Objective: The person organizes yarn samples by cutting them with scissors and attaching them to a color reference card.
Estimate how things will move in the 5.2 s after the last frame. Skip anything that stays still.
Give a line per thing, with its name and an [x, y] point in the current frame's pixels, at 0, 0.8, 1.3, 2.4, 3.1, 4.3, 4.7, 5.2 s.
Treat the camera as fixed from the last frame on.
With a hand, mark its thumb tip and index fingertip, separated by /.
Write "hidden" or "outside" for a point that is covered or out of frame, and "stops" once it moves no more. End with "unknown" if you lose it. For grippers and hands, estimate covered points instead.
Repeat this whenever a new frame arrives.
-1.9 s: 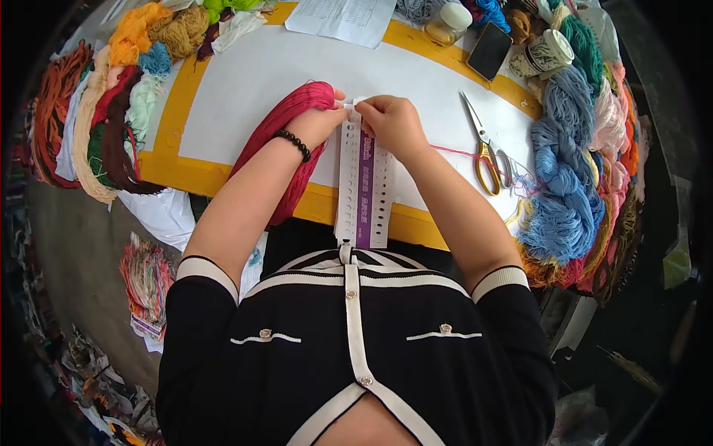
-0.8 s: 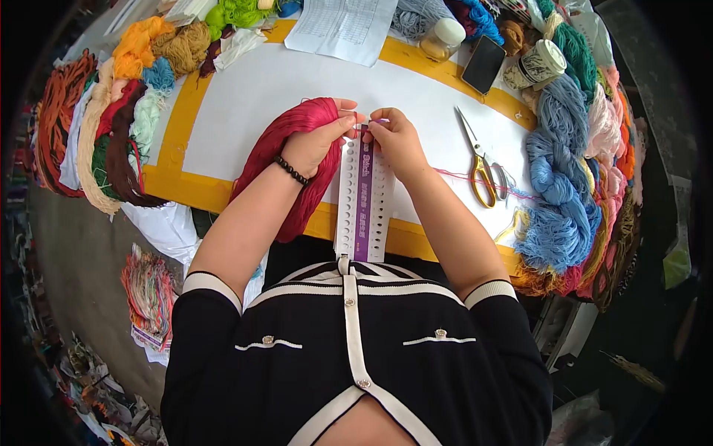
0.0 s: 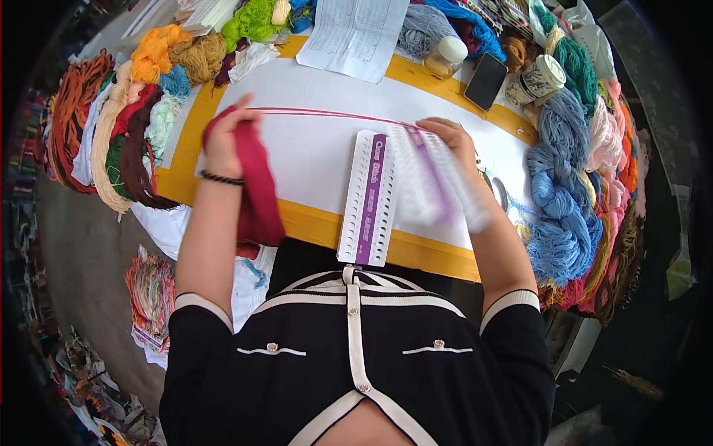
crimson yarn skein: [255, 167] [291, 184] [296, 188] [291, 148] [283, 142] [240, 168] [295, 184] [297, 186]
white and purple perforated thread card: [435, 178] [400, 94] [400, 94] [400, 94] [400, 94] hidden hidden hidden
white and purple perforated thread card: [370, 197] [370, 197] [370, 197] [361, 203] [361, 201] [406, 88] [402, 93] [402, 93]
crimson yarn strand: [329, 113] [277, 104] [277, 104] [277, 104] [277, 104] hidden hidden hidden
crimson yarn strand: hidden hidden hidden [450, 174] [450, 173] [291, 112] hidden hidden
left hand: [244, 114]/[250, 99] [343, 187]/[353, 152] [347, 196]/[362, 167] [349, 143]/[345, 126] [346, 139]/[347, 121] [228, 128]/[233, 121] [343, 191]/[353, 157] [344, 194]/[356, 165]
right hand: [424, 137]/[420, 126] [346, 180]/[340, 180] [352, 185]/[346, 186] [363, 154]/[362, 158] [366, 140]/[365, 149] [417, 132]/[428, 134] [343, 179]/[338, 180] [354, 180]/[347, 183]

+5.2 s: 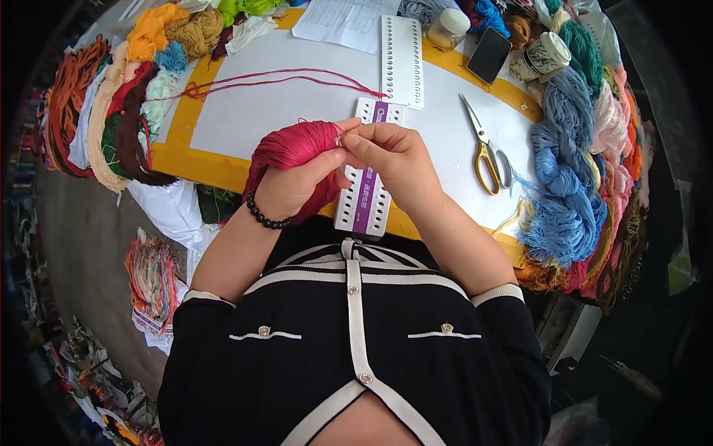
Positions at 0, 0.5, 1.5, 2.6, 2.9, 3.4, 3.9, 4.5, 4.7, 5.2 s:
crimson yarn skein: [292, 148] [280, 143] [285, 115] [292, 112] [275, 137] [249, 128] [283, 148] [281, 149] [280, 149] [213, 153]
white and purple perforated thread card: [367, 185] [367, 185] [364, 173] [365, 170] [406, 166] [400, 60] stops
crimson yarn strand: hidden [361, 147] [452, 135] [384, 119] [332, 90] hidden hidden hidden hidden hidden
left hand: [340, 155]/[354, 127] [299, 143]/[319, 122] [349, 113]/[348, 101] [361, 115]/[361, 92] [275, 88]/[284, 73] [283, 119]/[293, 106] [331, 155]/[344, 123] [331, 143]/[346, 128] [329, 137]/[346, 130] [191, 106]/[203, 82]
right hand: [351, 140]/[344, 144] [441, 122]/[425, 117] [362, 110]/[361, 122] [403, 115]/[394, 105] [415, 109]/[408, 100] [385, 106]/[396, 107] [337, 138]/[332, 146] [348, 136]/[342, 146] [349, 137]/[340, 146] [570, 110]/[568, 107]

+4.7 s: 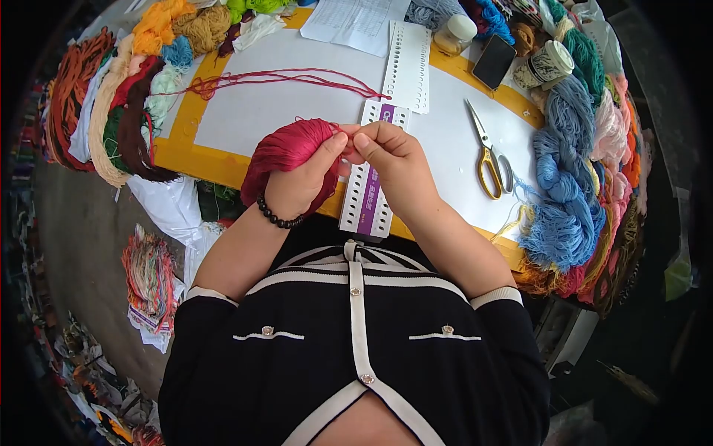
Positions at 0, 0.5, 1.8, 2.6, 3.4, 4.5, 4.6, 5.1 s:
crimson yarn skein: [290, 147] [220, 149] [289, 105] [263, 135] [295, 144] [290, 116] stops
white and purple perforated thread card: [371, 185] [371, 185] [369, 166] [450, 144] [407, 64] stops
white and purple perforated thread card: hidden hidden hidden [372, 177] [372, 177] [372, 177] [367, 166] [364, 164]
crimson yarn strand: hidden [490, 151] [460, 142] [337, 91] hidden hidden hidden hidden
left hand: [340, 137]/[356, 131] [199, 101]/[212, 78] [355, 102]/[358, 88] [262, 85]/[265, 71] [344, 148]/[353, 119] [354, 113]/[349, 100] [356, 115]/[352, 101] [356, 112]/[359, 102]
right hand: [360, 138]/[351, 147] [573, 119]/[571, 115] [379, 109]/[377, 113] [427, 117]/[425, 111] [343, 138]/[336, 142] [368, 138]/[367, 136] [368, 121]/[368, 126] [367, 113]/[372, 124]

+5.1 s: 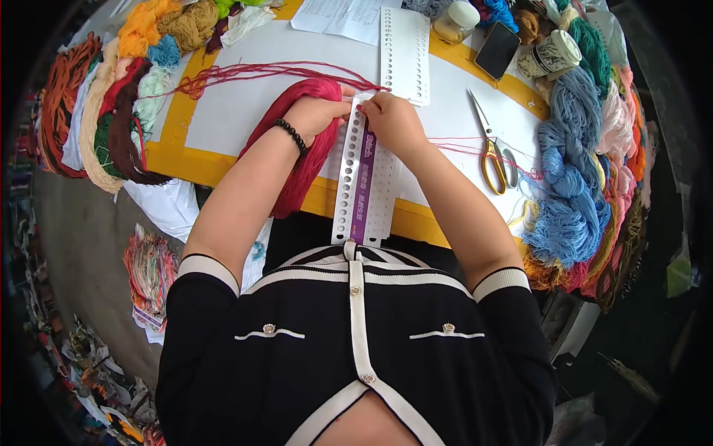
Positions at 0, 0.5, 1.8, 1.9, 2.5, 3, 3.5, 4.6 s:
crimson yarn skein: [285, 107] [288, 101] [281, 104] [285, 108] [266, 138] [230, 131] [283, 154] [273, 106]
white and purple perforated thread card: [361, 172] [360, 173] [362, 171] [363, 170] [403, 166] [407, 52] stops
crimson yarn strand: [459, 143] [455, 139] [456, 141] [457, 144] [324, 81] hidden hidden hidden
left hand: [352, 106]/[355, 95] [353, 104]/[358, 95] [350, 89]/[352, 80] [357, 100]/[362, 88] [260, 82]/[267, 68] [269, 120]/[281, 108] [336, 161]/[347, 124] [339, 94]/[343, 92]
right hand: [365, 106]/[370, 117] [362, 105]/[372, 110] [375, 107]/[380, 101] [376, 105]/[378, 99] [415, 108]/[409, 94] [400, 99]/[411, 104] [337, 148]/[330, 153] [376, 105]/[375, 109]

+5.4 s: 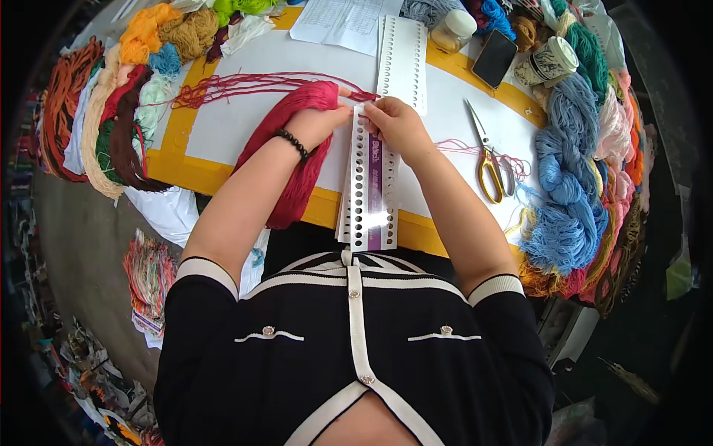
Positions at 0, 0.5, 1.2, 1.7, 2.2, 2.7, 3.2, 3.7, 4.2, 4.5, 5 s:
crimson yarn skein: [283, 114] [292, 124] [223, 150] [286, 157] [283, 161] [275, 165] [253, 152] [288, 114] [283, 106] [298, 120] [289, 141]
white and purple perforated thread card: [374, 178] [374, 179] [403, 63] stops
white and purple perforated thread card: hidden hidden [367, 202] [367, 202] [367, 202] [367, 202] [367, 202] [370, 175] [374, 177] [375, 178] [358, 169]
crimson yarn strand: [462, 146] [465, 146] [290, 90] hidden hidden hidden hidden hidden hidden hidden hidden
crimson yarn strand: hidden hidden hidden hidden [335, 145] [333, 141] [411, 137] [463, 139] [461, 139] [462, 141] [383, 108]
left hand: [353, 112]/[356, 98] [366, 127]/[371, 103] [207, 99]/[212, 92] [337, 165]/[345, 128] [335, 157]/[349, 136] [319, 147]/[339, 139] [255, 104]/[273, 95] [355, 106]/[355, 100] [353, 103]/[355, 88] [369, 118]/[372, 101] [303, 92]/[316, 77]
right hand: [369, 114]/[370, 122] [397, 115]/[390, 103] [416, 111]/[427, 121] [335, 149]/[329, 156] [349, 148]/[338, 151] [362, 144]/[350, 147] [495, 108]/[496, 104] [371, 108]/[369, 121] [378, 110]/[376, 111] [384, 110]/[379, 109] [419, 110]/[409, 98]

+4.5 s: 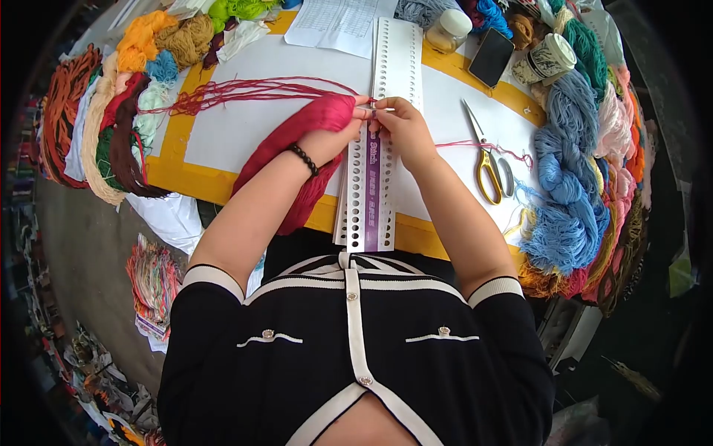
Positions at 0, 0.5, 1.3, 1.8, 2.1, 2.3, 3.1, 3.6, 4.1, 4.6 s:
crimson yarn skein: [294, 125] [285, 146] [204, 165] [278, 159] [282, 166] [278, 166] [276, 125] [285, 120] [283, 113] [286, 125]
white and purple perforated thread card: [372, 182] [355, 173] [411, 64] [397, 64] stops
white and purple perforated thread card: hidden [362, 209] [362, 209] [362, 209] [362, 209] [362, 209] [368, 180] [372, 180] stops
crimson yarn strand: [459, 143] [379, 111] [280, 94] hidden hidden hidden hidden hidden hidden hidden
crimson yarn strand: hidden hidden hidden hidden hidden [329, 148] [458, 143] [460, 143] [457, 144] [381, 118]
left hand: [365, 122]/[368, 104] [298, 97]/[311, 82] [176, 114]/[178, 104] [326, 163]/[337, 134] [337, 171]/[343, 134] [323, 169]/[340, 143] [347, 110]/[351, 112] [358, 112]/[362, 102] [350, 104]/[356, 94] [345, 119]/[348, 99]
right hand: [380, 113]/[375, 112] [415, 113]/[405, 101] [413, 119]/[410, 115] [336, 151]/[332, 152] [335, 157]/[327, 161] [356, 147]/[345, 152] [367, 116]/[367, 125] [370, 113]/[368, 125] [374, 112]/[371, 111] [407, 120]/[395, 106]

